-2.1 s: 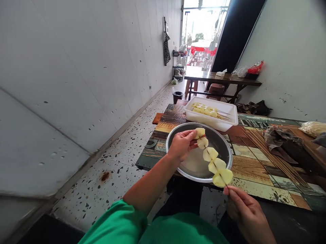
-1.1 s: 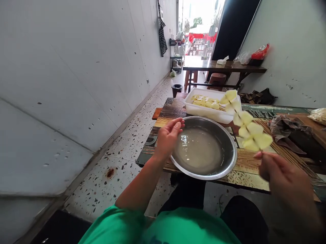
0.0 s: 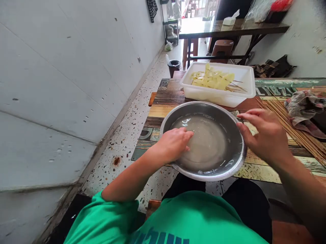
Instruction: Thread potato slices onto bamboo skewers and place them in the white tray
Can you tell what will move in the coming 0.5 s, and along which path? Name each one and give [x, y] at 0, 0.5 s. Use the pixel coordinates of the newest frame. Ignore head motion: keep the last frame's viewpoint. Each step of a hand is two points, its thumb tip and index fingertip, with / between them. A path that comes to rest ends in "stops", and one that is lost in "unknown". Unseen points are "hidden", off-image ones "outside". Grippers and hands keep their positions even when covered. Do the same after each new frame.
left hand: [186, 149]/[193, 139] [198, 137]/[193, 136]
right hand: [238, 123]/[239, 115] [287, 204]/[280, 198]

